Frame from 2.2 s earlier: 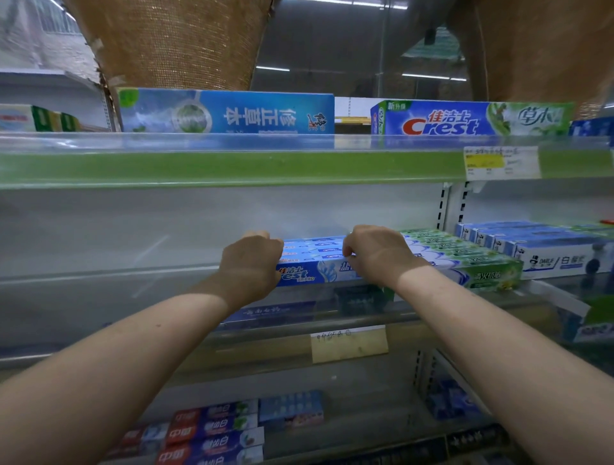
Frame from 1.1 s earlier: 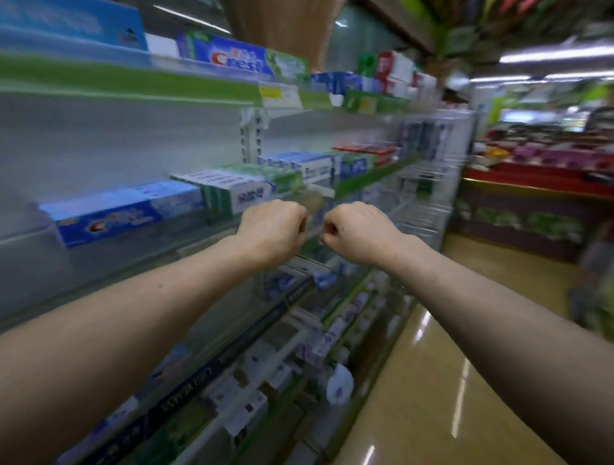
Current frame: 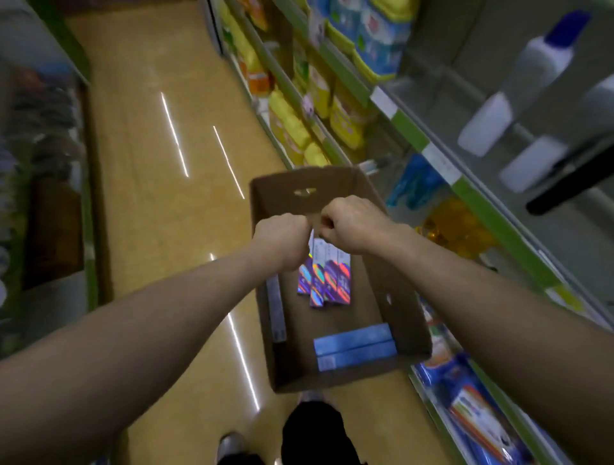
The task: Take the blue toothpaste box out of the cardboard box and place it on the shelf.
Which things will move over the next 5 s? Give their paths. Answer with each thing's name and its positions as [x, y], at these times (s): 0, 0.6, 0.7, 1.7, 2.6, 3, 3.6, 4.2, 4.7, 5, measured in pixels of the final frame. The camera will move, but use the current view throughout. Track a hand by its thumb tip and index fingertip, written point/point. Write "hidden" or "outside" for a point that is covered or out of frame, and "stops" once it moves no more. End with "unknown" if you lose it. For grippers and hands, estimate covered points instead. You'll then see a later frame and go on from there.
blue Crest toothpaste box: [352, 338] [352, 338] [352, 338] [358, 337] [343, 285] [326, 229] [12, 48] hidden hidden hidden
left hand: [303, 240]/[301, 238] [291, 280]/[292, 274] [286, 279]/[290, 271] [332, 357]/[330, 342] [318, 292]/[316, 282] [303, 233]/[301, 220] outside unknown
right hand: [322, 225]/[323, 228] [321, 309]/[321, 314] [311, 314]/[313, 315] [337, 350]/[337, 335] [350, 291]/[346, 275] [339, 232]/[337, 218] [90, 52]/[71, 27] unknown

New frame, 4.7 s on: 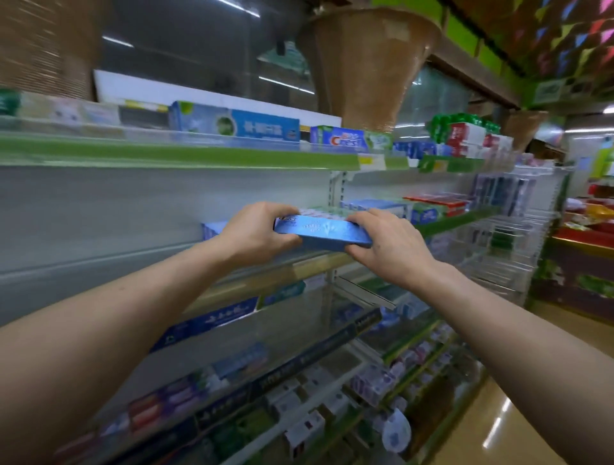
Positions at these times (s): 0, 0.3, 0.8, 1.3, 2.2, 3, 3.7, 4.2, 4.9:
blue Crest toothpaste box: [322, 230] [299, 208] [291, 206] [291, 210] [287, 220] [276, 237] [276, 237] [275, 236] [280, 239]
left hand: [299, 235]/[303, 218] [256, 220]/[256, 208] [249, 203]/[246, 208] [248, 195]/[242, 212] [249, 222]/[235, 217] [244, 235]/[229, 230] [246, 237]/[231, 230] [252, 232]/[245, 225] [294, 227]/[295, 228]
right hand: [346, 241]/[345, 215] [325, 215]/[330, 195] [319, 209]/[314, 191] [322, 195]/[316, 216] [311, 219]/[305, 202] [300, 227]/[294, 220] [303, 225]/[294, 222] [289, 224]/[281, 220] [334, 230]/[330, 231]

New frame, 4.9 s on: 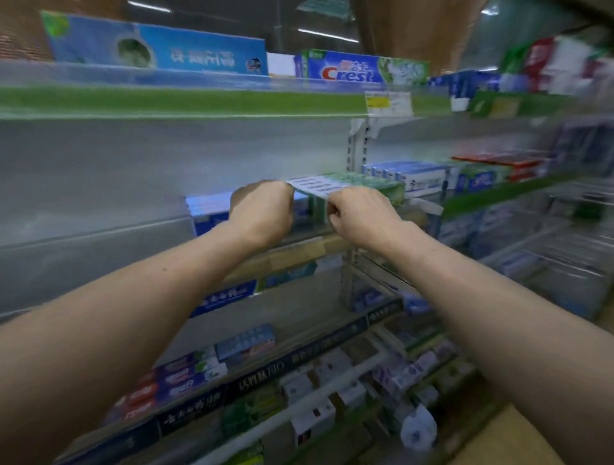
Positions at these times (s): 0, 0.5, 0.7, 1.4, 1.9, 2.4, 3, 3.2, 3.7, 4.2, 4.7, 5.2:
left hand: [279, 204]/[282, 205] [508, 392]/[513, 394] outside unknown
right hand: [335, 208]/[332, 209] [584, 441]/[579, 440] outside unknown

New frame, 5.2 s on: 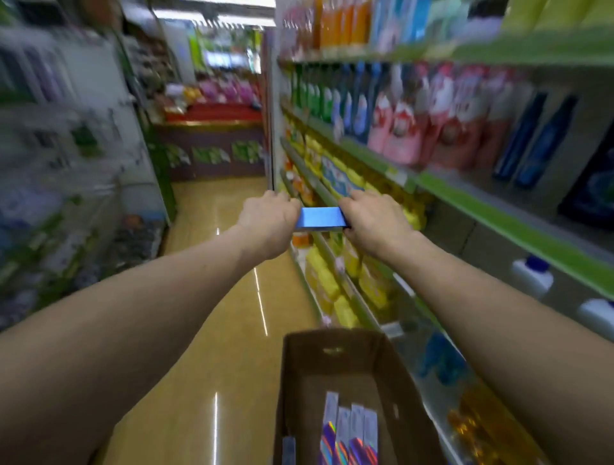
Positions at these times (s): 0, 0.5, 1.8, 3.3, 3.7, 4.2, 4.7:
blue Crest toothpaste box: [321, 218] [61, 55] hidden hidden hidden hidden hidden
left hand: [288, 218]/[293, 204] outside/[7, 34] unknown
right hand: [349, 217]/[343, 207] [126, 68]/[115, 49] unknown

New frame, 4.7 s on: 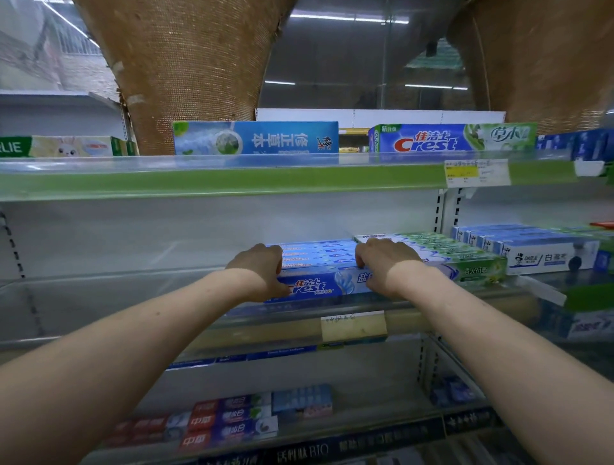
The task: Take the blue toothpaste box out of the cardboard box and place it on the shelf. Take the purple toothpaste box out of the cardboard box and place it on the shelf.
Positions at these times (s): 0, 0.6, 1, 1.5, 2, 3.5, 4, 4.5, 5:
left hand: [292, 287]/[279, 270] [282, 289]/[267, 277] [287, 282]/[274, 264] [291, 267]/[298, 270] [326, 265]/[325, 265] unknown
right hand: [371, 272]/[360, 259] [386, 269]/[373, 262] [387, 266]/[375, 266] [391, 268]/[379, 277] [378, 270]/[379, 268] unknown

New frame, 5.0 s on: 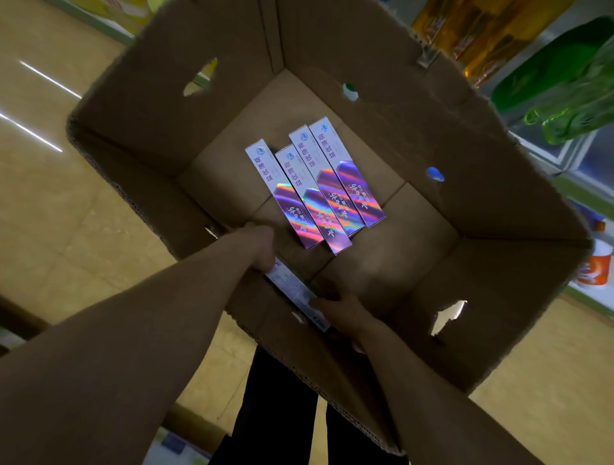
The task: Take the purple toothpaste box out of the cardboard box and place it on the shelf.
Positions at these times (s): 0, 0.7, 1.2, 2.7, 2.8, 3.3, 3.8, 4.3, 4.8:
green and white toothpaste box: [291, 287] [305, 269] [313, 252] hidden hidden hidden hidden hidden hidden
left hand: [264, 268]/[262, 245] [286, 251]/[278, 225] [290, 229]/[287, 208] unknown
right hand: [308, 303]/[322, 295] [335, 279]/[343, 272] [348, 264]/[350, 254] unknown

